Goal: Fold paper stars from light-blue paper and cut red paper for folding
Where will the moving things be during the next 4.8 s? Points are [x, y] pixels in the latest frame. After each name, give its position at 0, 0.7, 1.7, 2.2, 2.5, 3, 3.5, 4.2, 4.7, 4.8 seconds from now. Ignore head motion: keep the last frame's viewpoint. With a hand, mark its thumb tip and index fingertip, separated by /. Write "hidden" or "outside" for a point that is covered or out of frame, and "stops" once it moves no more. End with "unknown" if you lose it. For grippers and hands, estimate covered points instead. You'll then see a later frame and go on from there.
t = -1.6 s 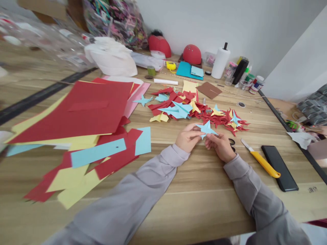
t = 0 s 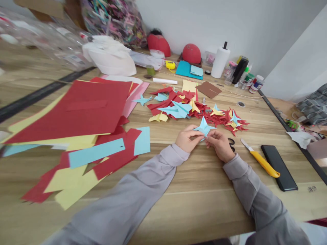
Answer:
left hand: [203, 136]/[205, 135] [201, 131]/[203, 126] [202, 136]/[203, 132] stops

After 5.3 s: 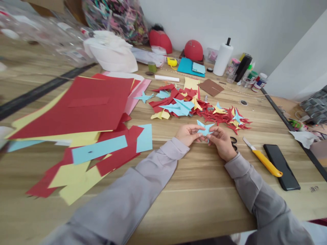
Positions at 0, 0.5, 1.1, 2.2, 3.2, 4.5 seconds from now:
right hand: [206, 136]/[210, 131] [206, 136]/[210, 132] [208, 134]/[211, 130] [204, 136]/[205, 134] [204, 135]/[204, 134] [206, 134]/[210, 132]

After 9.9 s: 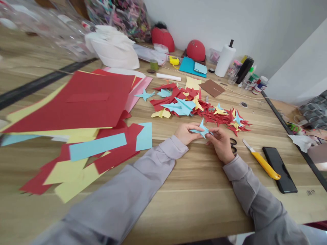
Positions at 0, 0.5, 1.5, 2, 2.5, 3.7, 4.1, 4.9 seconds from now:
right hand: [207, 135]/[210, 132] [205, 135]/[207, 134] [206, 135]/[206, 139] [205, 136]/[205, 139] [207, 133]/[205, 138] [205, 135]/[205, 138] [204, 137]/[204, 140] [205, 137]/[205, 135]

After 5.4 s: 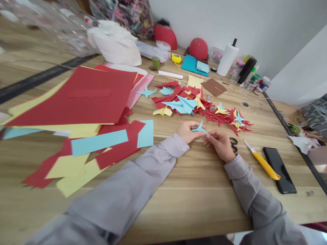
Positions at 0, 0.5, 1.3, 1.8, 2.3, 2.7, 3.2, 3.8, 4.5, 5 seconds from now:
light-blue paper star: [200, 129] [200, 128] [201, 130] [206, 136] [204, 137] [203, 134] [204, 133] [207, 132] [205, 133] [206, 130]
left hand: [209, 135]/[205, 129] [210, 135]/[203, 130] [209, 138]/[205, 128] [210, 137]/[205, 134] [208, 137]/[205, 132] [207, 128]/[203, 127] [206, 129]/[203, 127] [208, 132]/[207, 130] stops

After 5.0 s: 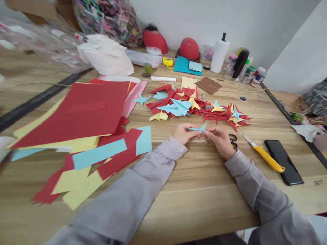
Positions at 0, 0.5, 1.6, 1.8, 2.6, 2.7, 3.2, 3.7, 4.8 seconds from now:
left hand: [205, 133]/[201, 130] [203, 129]/[200, 130] [196, 120]/[197, 126] [201, 128]/[201, 122] [205, 134]/[203, 130] [206, 134]/[203, 130] [206, 135]/[204, 130] [206, 136]/[203, 133] [202, 134]/[202, 131]

